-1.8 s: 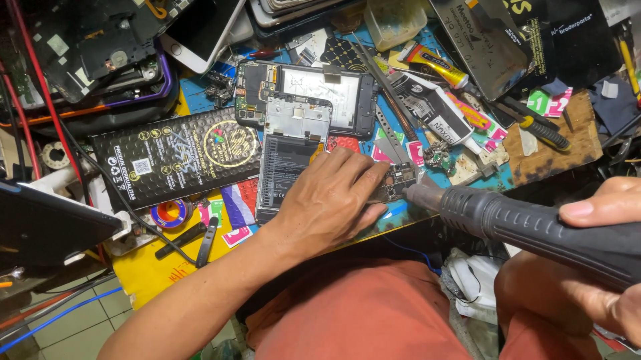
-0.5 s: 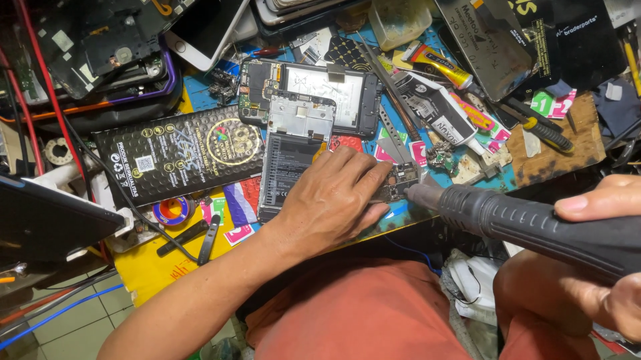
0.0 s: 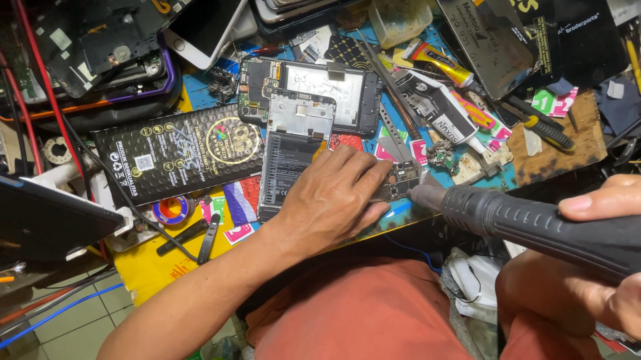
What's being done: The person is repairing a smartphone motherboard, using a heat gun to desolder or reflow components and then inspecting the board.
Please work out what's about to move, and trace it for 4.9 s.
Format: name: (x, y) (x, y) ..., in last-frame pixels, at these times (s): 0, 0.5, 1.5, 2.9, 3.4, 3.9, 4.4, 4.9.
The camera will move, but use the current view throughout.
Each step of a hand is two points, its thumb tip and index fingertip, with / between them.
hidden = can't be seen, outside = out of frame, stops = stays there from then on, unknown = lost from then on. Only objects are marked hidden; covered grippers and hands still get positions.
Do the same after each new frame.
left hand: (385, 207)/(386, 167) (387, 206)/(387, 167) (376, 204)/(386, 165) (377, 203)/(387, 164) (373, 204)/(388, 165) stops
right hand: (635, 264)/(619, 232) (608, 297)/(569, 233) (616, 238)/(575, 218) unknown

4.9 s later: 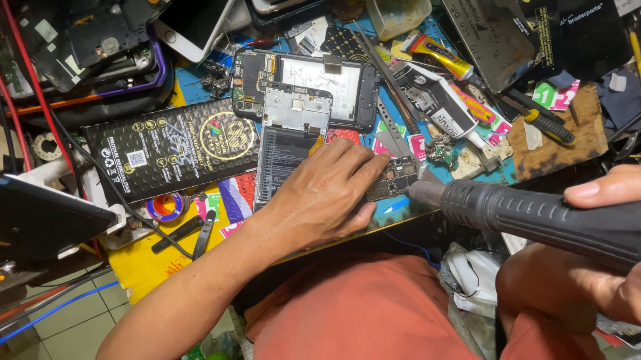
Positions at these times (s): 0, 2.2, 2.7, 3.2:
right hand: outside/(586, 215) outside/(600, 227) outside/(606, 233) unknown

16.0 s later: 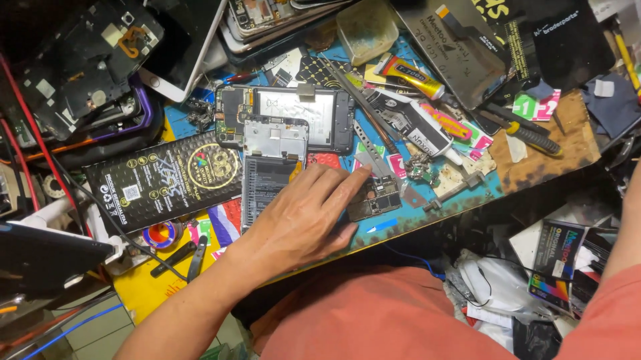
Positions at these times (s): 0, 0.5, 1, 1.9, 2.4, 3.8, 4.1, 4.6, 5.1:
smartphone motherboard: (377, 197) (377, 195) (373, 201) (369, 201) (330, 173) (307, 148) stops
left hand: (350, 223)/(365, 170) (349, 223)/(365, 170) (347, 223)/(364, 172) (346, 221)/(359, 168) (315, 198)/(294, 142) (287, 177)/(263, 135) (290, 177)/(263, 137) (288, 174)/(262, 130) (289, 180)/(264, 135)

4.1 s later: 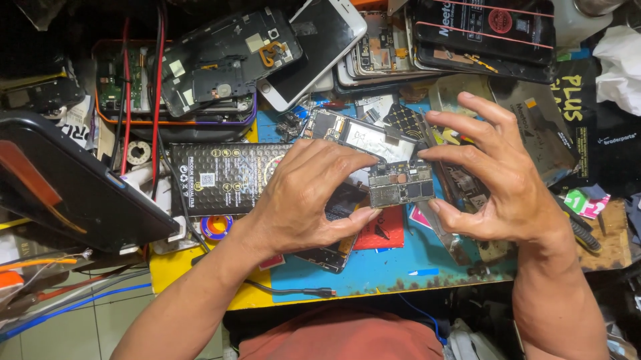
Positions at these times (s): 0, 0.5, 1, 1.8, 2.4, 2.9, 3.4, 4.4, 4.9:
left hand: (378, 206)/(372, 164) (376, 202)/(374, 158) (379, 209)/(375, 163) (383, 212)/(371, 168) (375, 199)/(372, 158) (374, 197)/(372, 158) (372, 194)/(371, 157) (370, 196)/(365, 159) (371, 200)/(367, 161)

